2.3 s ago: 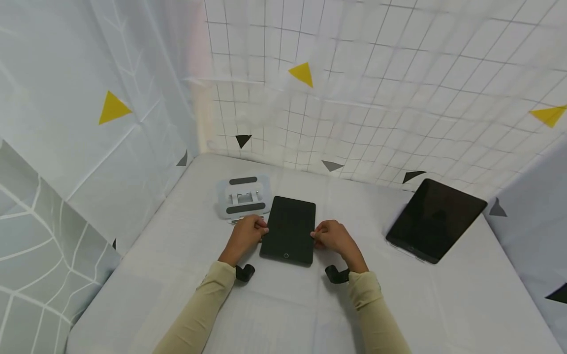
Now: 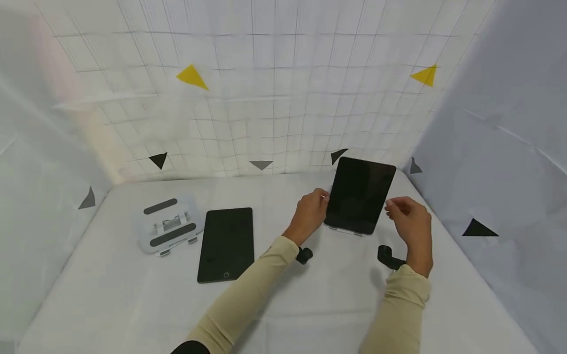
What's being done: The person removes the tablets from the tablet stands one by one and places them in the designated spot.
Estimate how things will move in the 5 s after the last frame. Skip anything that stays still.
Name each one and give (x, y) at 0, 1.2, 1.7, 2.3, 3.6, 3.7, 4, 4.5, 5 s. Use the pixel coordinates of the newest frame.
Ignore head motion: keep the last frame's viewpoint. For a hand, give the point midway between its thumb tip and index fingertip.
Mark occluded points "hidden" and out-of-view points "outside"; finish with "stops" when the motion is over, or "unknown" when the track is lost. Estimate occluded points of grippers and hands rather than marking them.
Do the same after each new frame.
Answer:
black tablet: (360, 196) (361, 197) (350, 194) (318, 196) (285, 222) (285, 222) (284, 224) (285, 229) (284, 230)
left hand: (335, 198) (338, 198) (326, 199) (295, 203) (267, 223) (267, 223) (266, 225) stops
right hand: (395, 202) (393, 199) (382, 194) (350, 193) (314, 210) (314, 210) (312, 213) (312, 217) (311, 219)

